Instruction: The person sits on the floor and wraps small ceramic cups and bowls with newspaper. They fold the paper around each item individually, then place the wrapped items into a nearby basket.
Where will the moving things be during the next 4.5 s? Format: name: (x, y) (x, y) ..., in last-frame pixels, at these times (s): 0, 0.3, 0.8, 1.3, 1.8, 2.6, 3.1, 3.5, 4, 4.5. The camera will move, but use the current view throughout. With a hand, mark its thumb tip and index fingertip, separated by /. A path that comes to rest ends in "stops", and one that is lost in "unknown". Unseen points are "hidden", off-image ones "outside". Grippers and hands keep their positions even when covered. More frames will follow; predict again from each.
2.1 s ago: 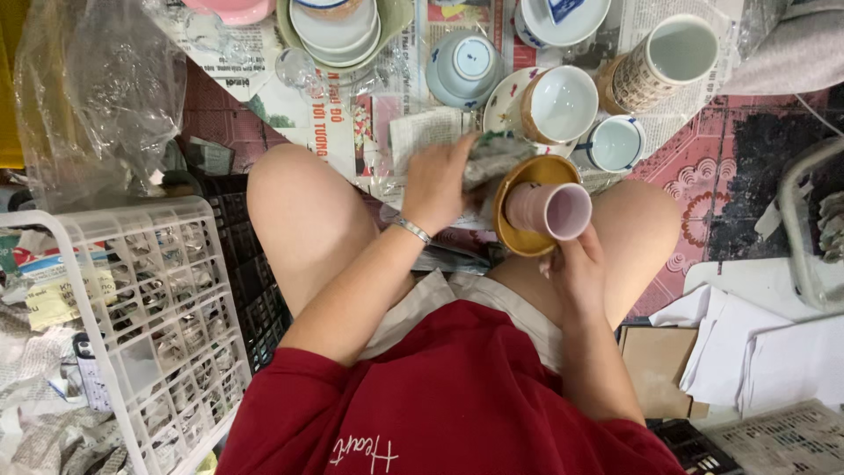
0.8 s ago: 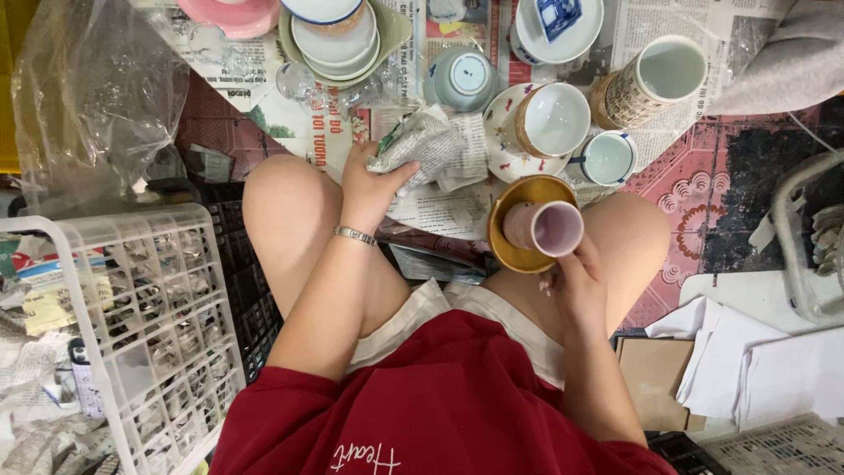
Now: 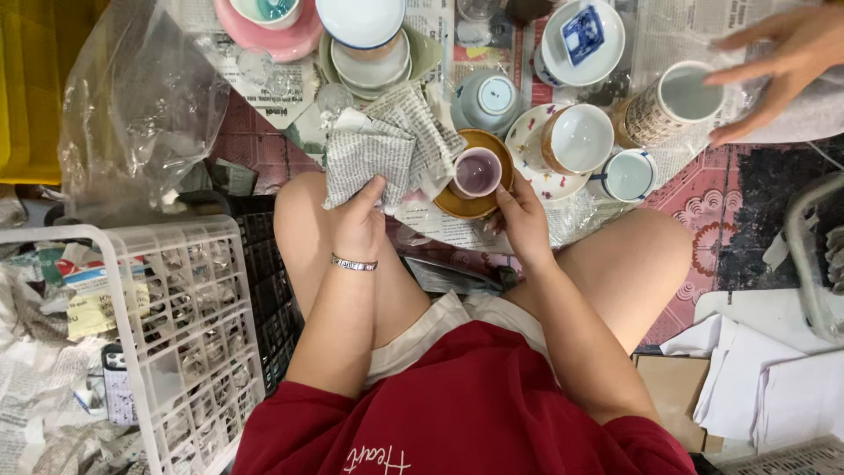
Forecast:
brown bowl: (471, 175) (469, 174) (464, 159) stops
folded newspaper with green patch: (389, 152) (403, 146) (449, 194) (545, 68) outside outside outside hidden hidden hidden
newspaper sheet with light blue panel: hidden hidden hidden hidden hidden outside outside (431, 175) (433, 226) (447, 246)
left hand: (379, 180)/(374, 156) (391, 181)/(379, 155) (432, 233)/(424, 160) (435, 186)/(414, 111) (381, 94)/(402, 75) (399, 98)/(425, 80) (381, 101)/(414, 77) (373, 205)/(416, 143) (414, 270)/(408, 193) (361, 234)/(406, 201)
right hand: (499, 188)/(498, 162) (495, 200)/(510, 171) (472, 241)/(524, 136) (593, 96)/(649, 22) outside outside outside (458, 228)/(431, 207) (454, 239)/(463, 213) (541, 276)/(536, 259)

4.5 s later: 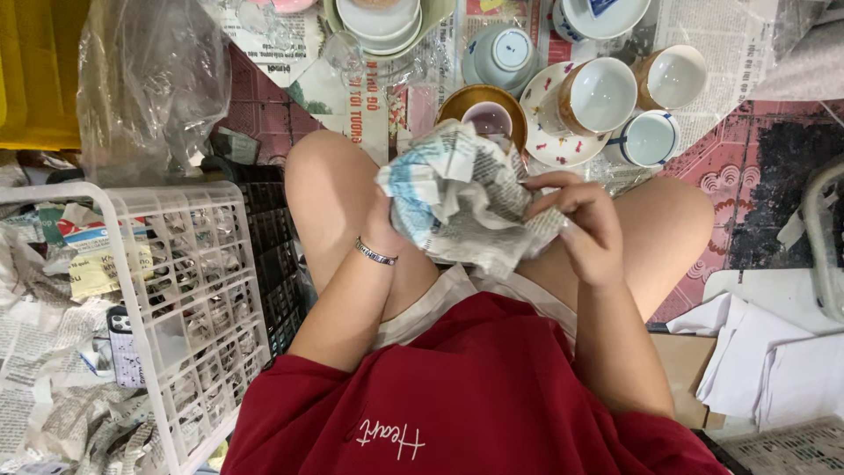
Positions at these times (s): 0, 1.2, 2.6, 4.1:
newspaper sheet with light blue panel: (464, 198) (468, 206) (448, 177) (388, 196)
cream mug with dark pattern: hidden (467, 230) outside (753, 63)
left hand: (374, 186)/(420, 155) (403, 202)/(432, 181) (404, 209)/(419, 195) (379, 295)/(365, 251)
right hand: (564, 225)/(559, 208) (544, 185)/(537, 171) (803, 132)/(792, 127) (484, 280)/(483, 225)

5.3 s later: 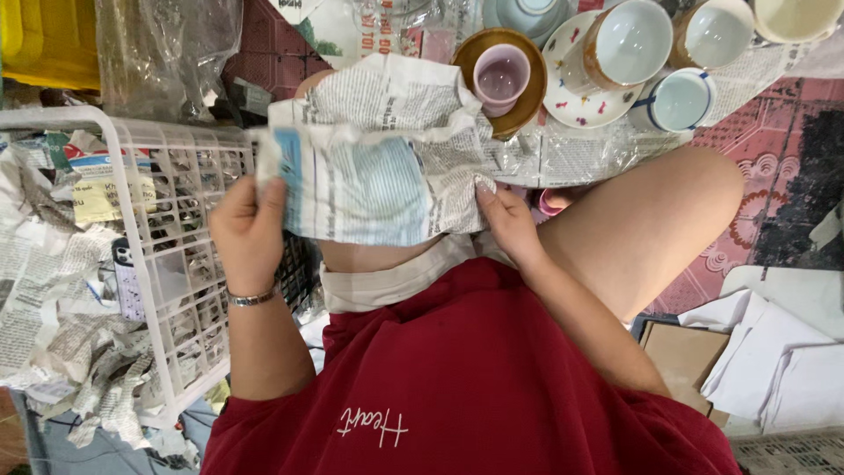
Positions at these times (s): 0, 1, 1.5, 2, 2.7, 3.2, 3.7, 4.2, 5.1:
newspaper sheet with light blue panel: (376, 161) (375, 184) (391, 173) (402, 169) (405, 157) (407, 154) (356, 170) (341, 174) (345, 179)
left hand: (282, 187)/(283, 198) (285, 196)/(282, 174) (300, 204)/(261, 149) (408, 202)/(399, 144) (404, 194)/(372, 131) (400, 186)/(373, 134) (399, 156)/(380, 110) (295, 143)/(262, 105) (317, 178)/(330, 151)
right hand: (478, 197)/(467, 201) (471, 187)/(458, 187) (488, 174)/(475, 169) (494, 178)/(488, 171) (443, 243)/(447, 201) (479, 199)/(474, 189) (393, 272)/(357, 208) (388, 263)/(339, 211) (413, 207)/(380, 185)

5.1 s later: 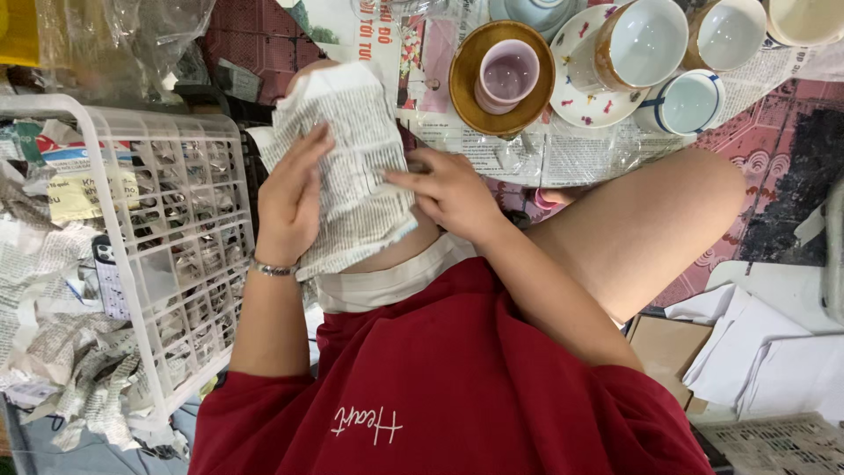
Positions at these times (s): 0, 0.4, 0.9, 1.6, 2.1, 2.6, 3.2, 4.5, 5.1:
pink ceramic cup: (506, 74) (506, 74) (506, 74) (506, 74) (506, 74) (506, 74) (506, 74) (421, 60) (429, 49)
newspaper sheet with light blue panel: (346, 169) (404, 189) (442, 203) (497, 215) (503, 197) (495, 190) (412, 165) (392, 88) (402, 61)
left hand: (316, 168)/(330, 138) (380, 219)/(399, 195) (428, 241)/(395, 116) (496, 216)/(509, 160) (491, 183)/(490, 169) (492, 194)/(478, 179) (407, 161)/(401, 133) (377, 87)/(388, 136) (370, 76)/(366, 113)
right hand: (416, 199)/(382, 176) (457, 215)/(453, 198) (482, 238)/(510, 227) (521, 210)/(524, 194) (515, 211)/(527, 194) (520, 211)/(530, 196) (488, 174)/(533, 119) (416, 98)/(430, 70) (439, 86)/outside

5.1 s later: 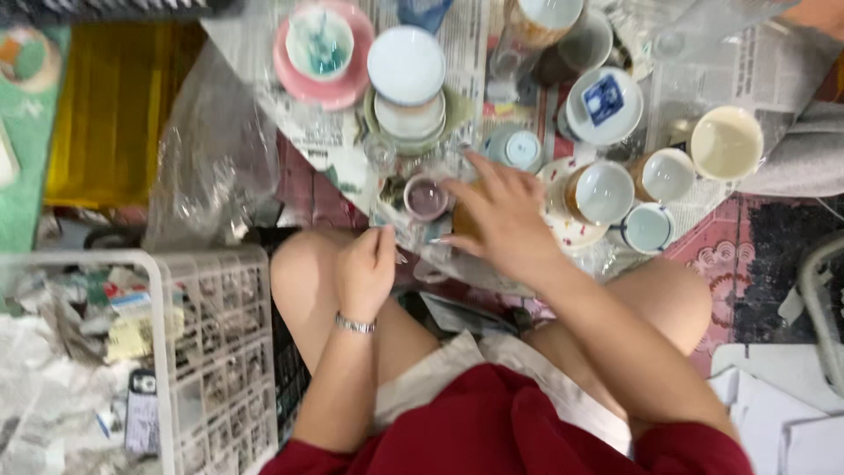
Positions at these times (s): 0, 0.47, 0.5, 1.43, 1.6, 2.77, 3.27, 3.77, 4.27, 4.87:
crumpled newspaper with blue lettering: hidden hidden hidden hidden hidden hidden hidden outside (472, 257) (463, 263)
left hand: (389, 230)/(386, 255) (308, 123)/(330, 130) (310, 120)/(332, 127) (370, 129)/(385, 126) (431, 157)/(430, 123) (450, 131)/(457, 117) (442, 130)/(449, 117) (424, 164)/(439, 147) (428, 238)/(460, 229) (427, 231)/(457, 230)
right hand: (448, 240)/(449, 178) outside outside outside outside unknown

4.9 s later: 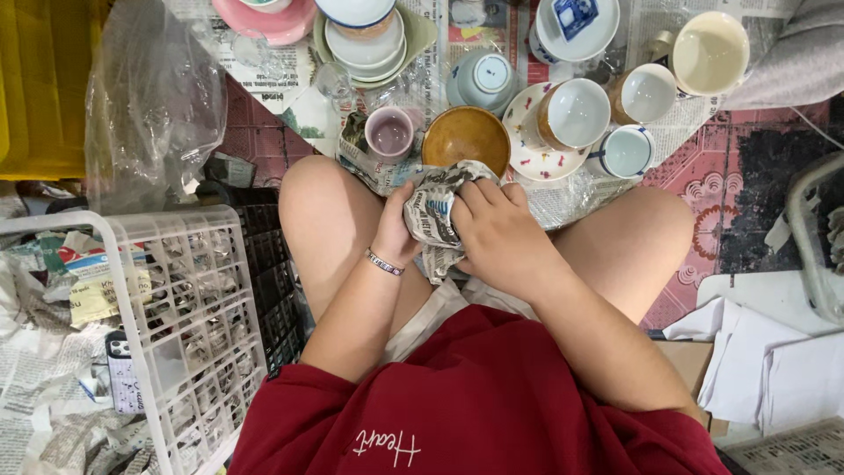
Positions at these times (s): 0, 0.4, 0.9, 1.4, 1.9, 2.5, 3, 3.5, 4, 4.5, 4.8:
crumpled newspaper with blue lettering: (446, 211) (448, 214) (441, 212) (448, 207) (475, 197) (453, 207) (484, 202) (461, 266) (440, 245) (441, 234) (447, 221)
clear glass cup: hidden hidden hidden hidden hidden hidden hidden hidden (465, 200) (476, 229) (540, 174)
left hand: (408, 182)/(439, 178) (404, 183)/(443, 175) (393, 183)/(428, 166) (361, 175)/(400, 156) (370, 182)/(402, 158) (377, 190)/(416, 169) (394, 187)/(426, 171) (395, 178)/(435, 166) (393, 176)/(430, 167) (406, 180)/(426, 177) (412, 187)/(416, 186)
right hand: (466, 266)/(458, 211) (464, 279)/(450, 221) (465, 257)/(460, 205) (520, 243)/(540, 208) (524, 227)/(526, 195) (493, 221)/(499, 210) (547, 211)/(557, 206) (577, 321)/(575, 287) (499, 235)/(491, 205) (492, 250)/(485, 238) (603, 206)/(600, 197)

